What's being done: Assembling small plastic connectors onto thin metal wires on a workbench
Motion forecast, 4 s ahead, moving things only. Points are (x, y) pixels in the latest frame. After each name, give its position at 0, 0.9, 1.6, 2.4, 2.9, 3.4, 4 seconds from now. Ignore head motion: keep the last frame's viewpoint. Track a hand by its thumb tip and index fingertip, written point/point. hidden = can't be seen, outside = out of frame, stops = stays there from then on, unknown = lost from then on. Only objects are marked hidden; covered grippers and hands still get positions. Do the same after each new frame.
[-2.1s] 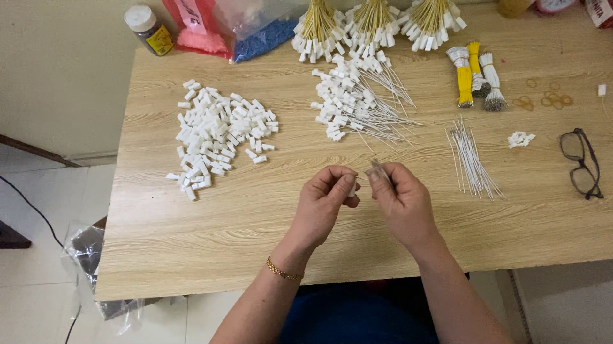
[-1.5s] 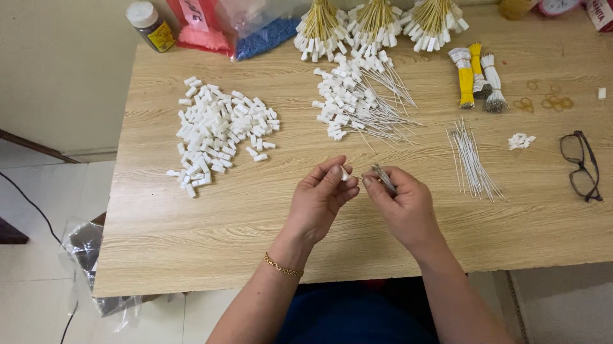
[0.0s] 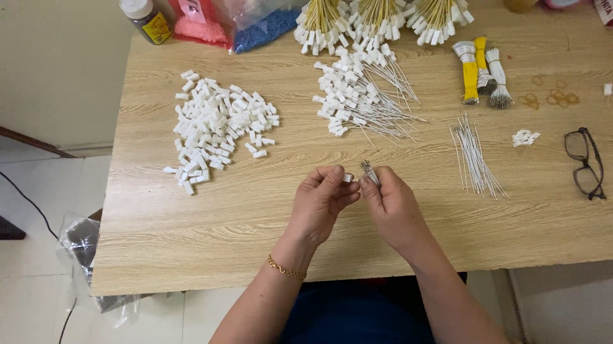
bunch of thin metal wires: (371, 174) (366, 179) (353, 180) (375, 164) (371, 175) stops
white plastic connector: (348, 178) (343, 176) (330, 177) (328, 199) stops
left hand: (340, 167)/(341, 175) (337, 166)/(336, 174) (337, 170)/(334, 178) (272, 145)/(268, 141) (346, 170)/(350, 161) (354, 172)/(354, 170) (350, 173)/(352, 174)
right hand: (364, 180)/(364, 188) (362, 179)/(365, 181) (352, 182)/(355, 182) (376, 165)/(374, 167) (360, 176)/(360, 176) (364, 178)/(364, 177) (363, 178)/(363, 183)

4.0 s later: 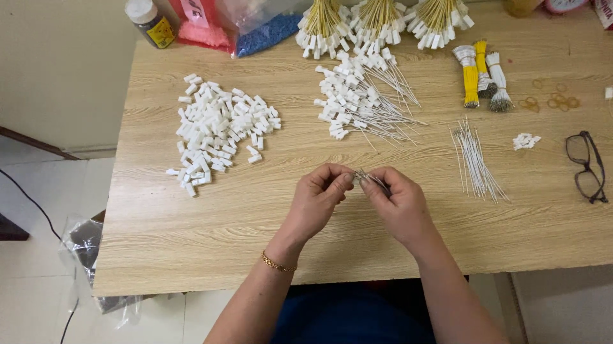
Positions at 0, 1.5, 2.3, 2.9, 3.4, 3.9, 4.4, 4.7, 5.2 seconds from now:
bunch of thin metal wires: (374, 181) (382, 179) (377, 181) (369, 180) (362, 177) (366, 175) (368, 174) (361, 176) (374, 174)
left hand: (350, 175)/(352, 176) (333, 167)/(341, 168) (338, 172)/(345, 171) (336, 173)/(341, 172) (335, 175)/(340, 174) (336, 170)/(340, 168) (335, 169)/(339, 168) (337, 170)/(342, 170) (331, 175)/(332, 174)
right hand: (364, 180)/(363, 185) (366, 177)/(366, 181) (362, 181)/(366, 184) (357, 180)/(361, 187) (355, 178)/(360, 181) (357, 173)/(361, 178) (359, 176)/(362, 178) (355, 176)/(359, 182) (374, 166)/(365, 176)

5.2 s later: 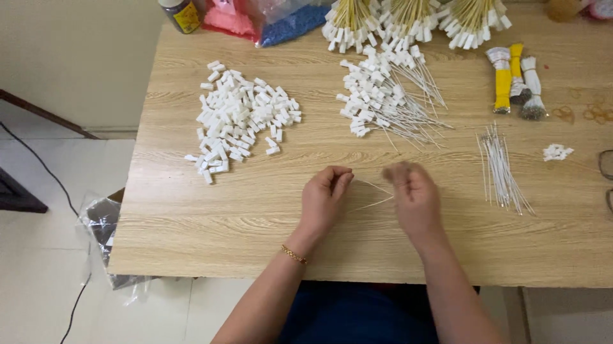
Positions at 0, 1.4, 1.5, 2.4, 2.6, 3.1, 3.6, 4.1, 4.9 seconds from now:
bunch of thin metal wires: (395, 176) (400, 179) (399, 180) (393, 189) (393, 188) (401, 185) (403, 182) (393, 185) (390, 188)
left hand: (349, 174)/(350, 172) (320, 152)/(320, 144) (330, 157)/(325, 148) (353, 165)/(357, 157) (356, 166)/(360, 157) (354, 165)/(359, 160) (355, 167)/(361, 164) stops
right hand: (396, 168)/(385, 177) (388, 177)/(387, 176) (384, 177)/(383, 178) (376, 185)/(379, 183) (377, 185)/(381, 184) (386, 179)/(390, 181) (388, 177)/(391, 177) (383, 185)/(383, 180) (380, 187)/(385, 185)

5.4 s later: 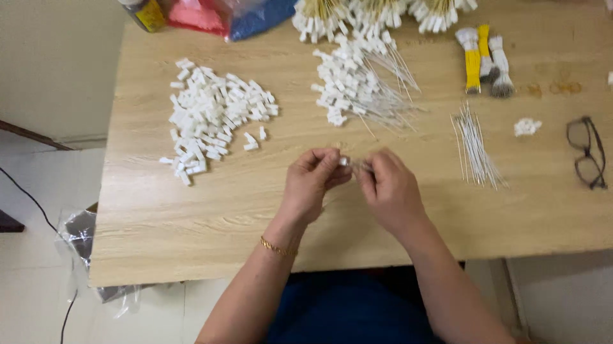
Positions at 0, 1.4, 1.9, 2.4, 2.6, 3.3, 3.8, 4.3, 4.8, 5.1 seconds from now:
bunch of thin metal wires: (365, 167) (431, 132) (395, 150) (402, 158) (410, 160) (380, 169) (364, 160) (372, 168) (387, 168) (391, 167)
white plastic connector: (343, 161) (320, 170) stops
white plastic connector: (262, 133) (262, 133) (262, 133) (262, 133) (262, 133) hidden hidden hidden hidden (350, 162)
left hand: (335, 153)/(337, 155) (328, 151)/(323, 141) (296, 151)/(291, 138) (466, 282)/(472, 255) (332, 150)/(336, 132) (265, 132)/(263, 132) (352, 166)/(352, 156) (356, 166)/(355, 163) (356, 166)/(356, 159) (343, 159)/(342, 151)
right hand: (361, 168)/(366, 169) (434, 135)/(431, 126) (397, 137)/(393, 137) (409, 133)/(404, 131) (413, 136)/(412, 140) (378, 150)/(373, 151) (367, 162)/(364, 165) (368, 169)/(365, 172) (367, 168)/(368, 164) (370, 167)/(372, 165)

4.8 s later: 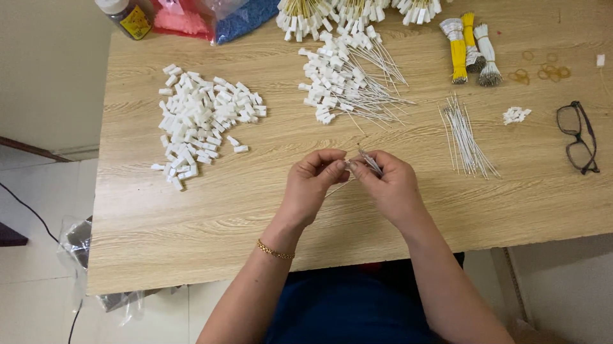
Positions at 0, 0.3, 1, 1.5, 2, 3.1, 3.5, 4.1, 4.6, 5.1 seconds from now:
bunch of thin metal wires: (372, 163) (376, 162) (367, 163) (364, 158) (363, 159) (385, 139) (366, 149) (354, 158) (370, 163) (363, 164)
white plastic connector: hidden (334, 159) (340, 164) (341, 161) (339, 158) hidden hidden (389, 144) stops
white plastic connector: (240, 149) (240, 149) (240, 149) (240, 149) (240, 149) hidden hidden hidden (328, 161) (330, 159)
left hand: (343, 163)/(343, 156) (329, 157)/(328, 150) (336, 159)/(333, 155) (334, 158)/(331, 153) (333, 154)/(330, 150) (249, 150)/(245, 147) (277, 147)/(271, 142) (333, 160)/(337, 159) (322, 151)/(327, 149) (321, 148)/(324, 157)
right hand: (352, 164)/(353, 160) (355, 163)/(357, 162) (353, 163)/(351, 168) (354, 161)/(354, 170) (351, 160)/(353, 165) (383, 140)/(383, 146) (368, 150)/(365, 150) (355, 160)/(353, 167) (351, 161)/(351, 162) (349, 164)/(350, 161)

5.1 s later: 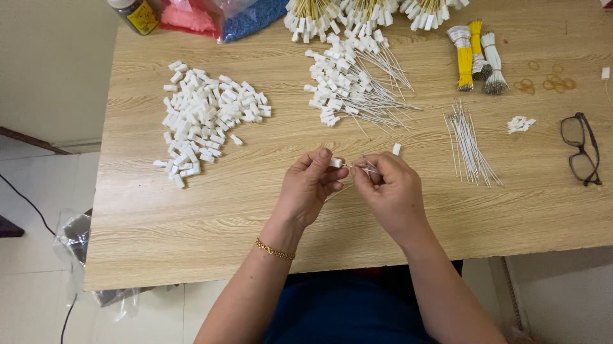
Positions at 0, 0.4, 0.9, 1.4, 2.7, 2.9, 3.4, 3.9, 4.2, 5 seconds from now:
bunch of thin metal wires: (369, 169) (364, 170) (358, 171) (357, 171) (368, 169) (369, 169) (364, 170) (363, 170) (360, 171) (358, 156)
left hand: (327, 151)/(329, 160) (324, 150)/(329, 159) (328, 154)/(329, 166) (333, 154)/(330, 164) (322, 145)/(325, 155) (323, 144)/(326, 155) (329, 149)/(330, 160) (327, 148)/(329, 160) (333, 151)/(332, 162) (259, 139)/(235, 125)
right hand: (355, 168)/(356, 166) (355, 172)/(356, 167) (347, 171)/(349, 168) (347, 172)/(350, 171) (361, 166)/(362, 169) (361, 168)/(362, 170) (358, 172)/(358, 174) (358, 170)/(360, 172) (352, 170)/(355, 173) (358, 153)/(354, 157)

